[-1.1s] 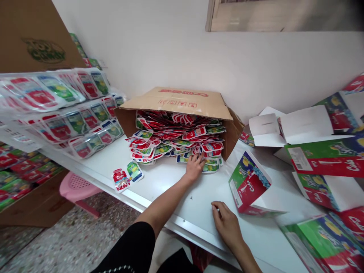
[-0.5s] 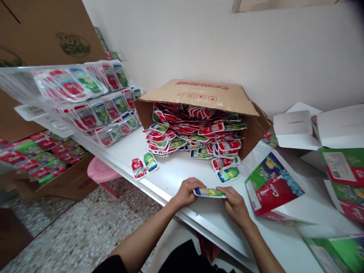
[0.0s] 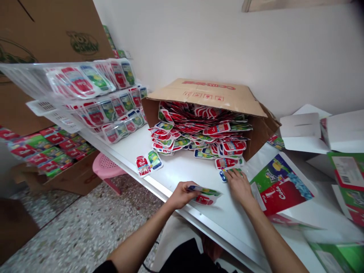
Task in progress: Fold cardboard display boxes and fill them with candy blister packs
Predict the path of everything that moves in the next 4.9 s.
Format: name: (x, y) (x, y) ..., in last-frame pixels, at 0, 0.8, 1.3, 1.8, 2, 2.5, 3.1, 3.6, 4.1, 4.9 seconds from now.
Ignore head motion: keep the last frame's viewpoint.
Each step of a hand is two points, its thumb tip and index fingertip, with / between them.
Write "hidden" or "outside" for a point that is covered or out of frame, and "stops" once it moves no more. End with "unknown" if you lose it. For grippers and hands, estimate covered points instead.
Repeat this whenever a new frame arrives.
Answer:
stack of red and green candy packs: (204, 194) (205, 190) (202, 191) (204, 194) (199, 197) (198, 199) (202, 201) (196, 203) (189, 203) (128, 226)
red and green candy pack: (149, 163) (149, 163) (149, 163) (149, 163) (149, 163) (149, 163) (149, 163) (149, 163) (149, 163) (148, 175)
red and green candy pack: (230, 169) (204, 187) hidden hidden hidden hidden hidden hidden hidden hidden
red and green candy pack: hidden hidden hidden (218, 177) (218, 177) (217, 176) (202, 197) hidden hidden hidden
red and green candy pack: hidden hidden hidden (230, 185) (230, 185) (230, 185) (230, 185) (229, 181) (188, 198) hidden
left hand: (201, 193)/(202, 191) (204, 197)/(203, 193) (203, 187)/(202, 184) (197, 181)/(204, 186) (201, 191)/(200, 189) (197, 195)/(197, 191) (197, 186)/(206, 191) (190, 202)/(192, 196) unknown
right hand: (232, 181)/(224, 173) (209, 186)/(204, 185) (227, 157)/(225, 153) (211, 203)/(202, 196) (210, 197)/(205, 192) (220, 180)/(222, 173) (214, 209)/(202, 199) (233, 192)/(226, 185) (190, 211)/(185, 201) (150, 185)/(148, 177)

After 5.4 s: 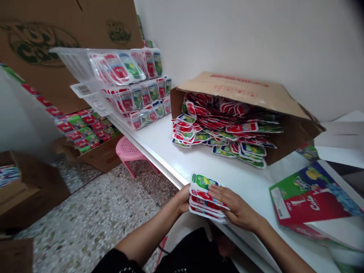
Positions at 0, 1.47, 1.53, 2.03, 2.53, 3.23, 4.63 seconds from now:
stack of red and green candy packs: (207, 199) (221, 195) (221, 195) (222, 197) (225, 197) (225, 202) (228, 200)
right hand: (220, 209)/(207, 194) (240, 206)/(232, 204) (240, 206)/(231, 202) (249, 148)/(245, 144) (243, 183)/(236, 176) (239, 195)/(231, 192) (248, 185)/(234, 181)

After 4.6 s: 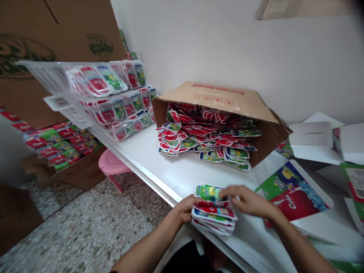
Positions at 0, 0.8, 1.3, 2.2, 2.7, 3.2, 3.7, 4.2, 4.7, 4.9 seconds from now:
stack of red and green candy packs: (214, 210) (216, 211) (214, 206) (201, 211) (208, 211) (208, 210) (212, 208) (213, 210) (206, 206) (207, 210)
red and green candy pack: hidden (231, 148) (220, 180) (221, 178) (211, 202) hidden hidden hidden hidden hidden
red and green candy pack: hidden hidden hidden hidden hidden (237, 157) (232, 164) (216, 201) hidden hidden
left hand: (207, 203)/(211, 204) (208, 206)/(212, 207) (207, 207)/(214, 203) (196, 207)/(201, 204) (202, 200)/(209, 203) (199, 207)/(207, 206) (203, 204)/(210, 204) (203, 192)/(213, 199) (199, 203)/(206, 203) (198, 205)/(205, 204)
right hand: (232, 191)/(219, 189) (241, 158)/(238, 150) (221, 216)/(215, 213) (225, 184)/(224, 183) (213, 218)/(209, 216) (234, 163)/(232, 163) (239, 171)/(235, 166) (221, 217)/(212, 212) (235, 175)/(232, 164) (237, 170)/(234, 161)

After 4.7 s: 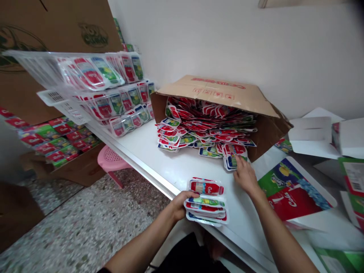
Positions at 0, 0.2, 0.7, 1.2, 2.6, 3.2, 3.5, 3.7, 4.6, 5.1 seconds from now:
stack of red and green candy packs: (206, 201) (206, 205) (206, 204) (211, 203) (210, 201) (203, 200) (207, 197) (208, 202) (212, 203) (225, 220)
red and green candy pack: (234, 157) (234, 158) (212, 189) (212, 196) hidden hidden hidden hidden hidden hidden
red and green candy pack: hidden hidden (234, 169) (234, 169) (212, 194) hidden hidden hidden hidden hidden
red and green candy pack: hidden hidden (233, 156) (233, 156) (233, 156) (235, 158) (238, 164) (212, 187) (215, 199) hidden
left hand: (199, 198)/(206, 198) (198, 200)/(205, 199) (203, 197)/(209, 196) (203, 201)/(211, 199) (203, 195)/(208, 196) (196, 195)/(204, 197) (200, 193)/(205, 194) (205, 194)/(210, 192) (208, 201)/(211, 193) (217, 223)/(223, 220)
right hand: (235, 170)/(231, 160) (236, 166)/(234, 157) (222, 204)/(214, 190) (214, 206)/(208, 200) (204, 206)/(205, 197) (227, 168)/(234, 159) (239, 176)/(236, 161) (226, 197)/(215, 183) (231, 204)/(234, 192) (236, 218)/(235, 190)

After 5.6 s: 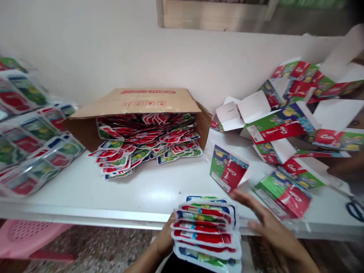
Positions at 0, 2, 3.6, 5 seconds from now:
stack of red and green candy packs: (206, 232) (203, 154) (204, 185) (199, 185)
red and green cardboard display box: (229, 169) (229, 169) (229, 169) (199, 188)
left hand: (191, 224)/(195, 215) (194, 150)/(200, 152) (194, 176)/(197, 177) (190, 187)/(188, 180)
right hand: (241, 214)/(236, 189) (224, 150)/(207, 149) (218, 180)/(215, 176) (201, 184)/(202, 175)

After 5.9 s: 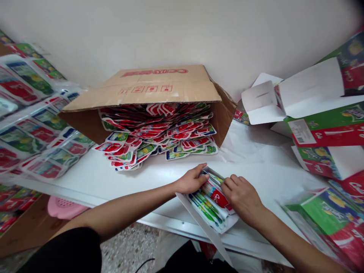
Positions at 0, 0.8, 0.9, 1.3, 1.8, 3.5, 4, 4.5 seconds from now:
stack of red and green candy packs: (213, 200) (219, 207) (219, 207) (221, 210) (221, 209) hidden (219, 214) (217, 211)
red and green cardboard display box: (212, 207) (218, 218) (219, 218) (222, 223) (225, 223) hidden (218, 234) (217, 229)
red and green candy pack: hidden hidden hidden hidden hidden (222, 169) (216, 211) (215, 213)
left hand: (209, 176)/(208, 165) (194, 178)/(198, 172) (195, 179)/(200, 173) (220, 201)/(228, 200) (220, 209)/(225, 178) unknown
right hand: (226, 188)/(224, 190) (247, 187)/(239, 177) (245, 189)/(236, 178) (243, 196)/(232, 188) (231, 206)/(238, 177) (245, 169)/(242, 166) (224, 193)/(222, 195) (219, 217)/(221, 210)

